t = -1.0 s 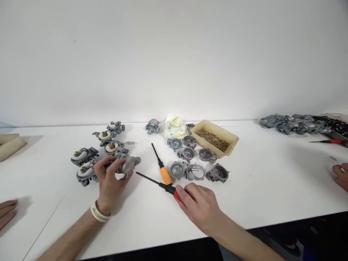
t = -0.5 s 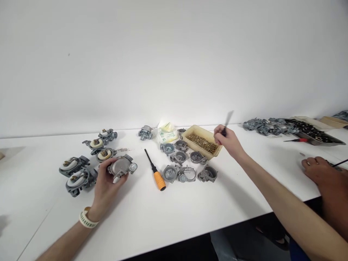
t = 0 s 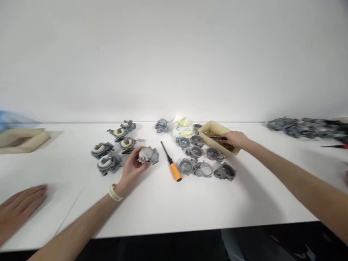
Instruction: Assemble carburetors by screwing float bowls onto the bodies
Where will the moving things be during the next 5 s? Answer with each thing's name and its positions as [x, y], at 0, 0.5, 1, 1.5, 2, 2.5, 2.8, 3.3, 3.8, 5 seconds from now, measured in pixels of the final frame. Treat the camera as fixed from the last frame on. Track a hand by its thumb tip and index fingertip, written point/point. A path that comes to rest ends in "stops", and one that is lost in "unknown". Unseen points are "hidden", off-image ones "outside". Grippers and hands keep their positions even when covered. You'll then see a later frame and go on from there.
red-handled screwdriver: [224, 138] [224, 134] [165, 181] [176, 186] [177, 191] [179, 199] [185, 186] [192, 181] [193, 179] [193, 175]
carburetor with fitted float bowl: [147, 155] [156, 162] [158, 171] [162, 174] [162, 174] [164, 176] [163, 174] [157, 166] [157, 168] [161, 173]
small brass screw: hidden [210, 138] hidden hidden hidden hidden [167, 176] [161, 174] [160, 173] [162, 180]
left hand: [151, 162]/[146, 148] [157, 174]/[154, 153] [162, 183]/[164, 161] [165, 185]/[167, 162] [165, 185]/[167, 164] [166, 186]/[168, 165] [166, 184]/[165, 163] [162, 174]/[157, 157] [162, 176]/[159, 157] [165, 181]/[164, 162]
right hand: [219, 136]/[224, 136] [210, 141]/[212, 140] [162, 171]/[156, 173] [169, 176]/[160, 177] [172, 176]/[164, 177] [183, 180]/[163, 178] [179, 174]/[172, 168] [198, 185]/[193, 177] [200, 182]/[195, 174] [202, 165]/[197, 164]

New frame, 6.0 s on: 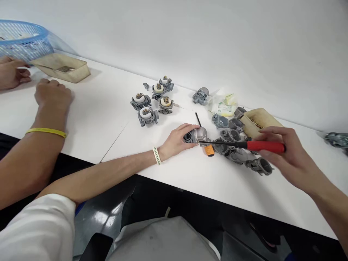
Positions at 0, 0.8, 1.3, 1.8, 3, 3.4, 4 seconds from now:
red-handled screwdriver: [243, 145] [241, 136] [240, 129] [239, 132] [241, 137] [241, 140] [242, 145]

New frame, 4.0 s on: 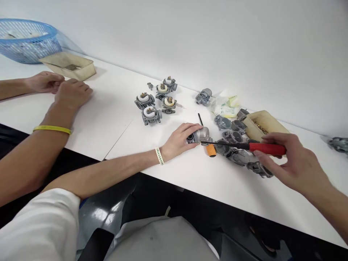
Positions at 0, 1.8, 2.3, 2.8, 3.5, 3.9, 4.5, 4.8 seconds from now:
red-handled screwdriver: [245, 146] hidden hidden [271, 137] [269, 139] stops
carburetor with fitted float bowl: [198, 136] hidden [184, 127] [191, 124] [188, 109] [186, 94] [190, 93] [190, 93]

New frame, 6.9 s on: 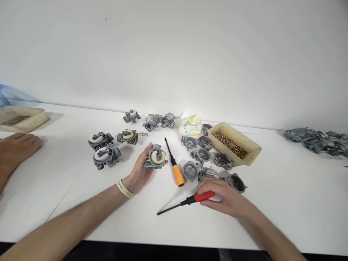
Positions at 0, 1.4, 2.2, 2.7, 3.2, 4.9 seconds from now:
red-handled screwdriver: [188, 201] [184, 191] stops
carburetor body with white float: [156, 157] [158, 160] [160, 166] [161, 170] [162, 174] [168, 170]
gray metal float bowl: [207, 128] [206, 116] [158, 173] [155, 176] [156, 177] [167, 168]
right hand: [202, 202]/[197, 196] [199, 117]/[205, 114] [163, 180]/[164, 174] [164, 184]/[160, 181] [164, 186]/[163, 180] [221, 138]/[225, 139]

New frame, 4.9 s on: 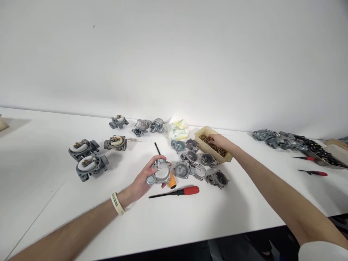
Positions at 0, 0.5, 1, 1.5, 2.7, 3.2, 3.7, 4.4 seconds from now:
carburetor body with white float: [162, 173] [162, 177] [164, 179] [164, 178] [164, 177] [164, 177] [164, 180] [166, 181]
gray metal float bowl: [161, 171] [162, 175] [164, 177] [164, 176] [164, 176] [164, 176] [164, 178] [166, 179]
small brass screw: hidden hidden hidden hidden hidden [218, 141] [204, 147] [163, 162]
left hand: [158, 168]/[166, 161] [162, 173]/[167, 163] [164, 177]/[169, 165] [163, 177]/[169, 165] [163, 175]/[169, 165] [163, 175]/[168, 164] [165, 177]/[169, 166] [166, 179]/[171, 165]
right hand: [206, 141]/[209, 142] [210, 137]/[213, 142] [195, 146]/[201, 154] [211, 138]/[214, 138] [211, 145]/[213, 145] [216, 140]/[219, 142] [205, 151]/[209, 153] [166, 162]/[167, 164]

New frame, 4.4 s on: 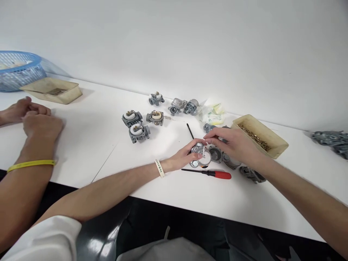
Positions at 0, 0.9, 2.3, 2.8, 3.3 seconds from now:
small brass screw: [204, 139] [192, 146] hidden hidden hidden
left hand: [203, 155]/[207, 145] [203, 151]/[206, 145] [171, 130]/[178, 156] [71, 112]/[85, 112] [206, 152]/[209, 146]
right hand: [208, 139]/[206, 142] [195, 145]/[195, 149] [199, 147]/[203, 151] [197, 148]/[201, 151] [198, 130]/[209, 139]

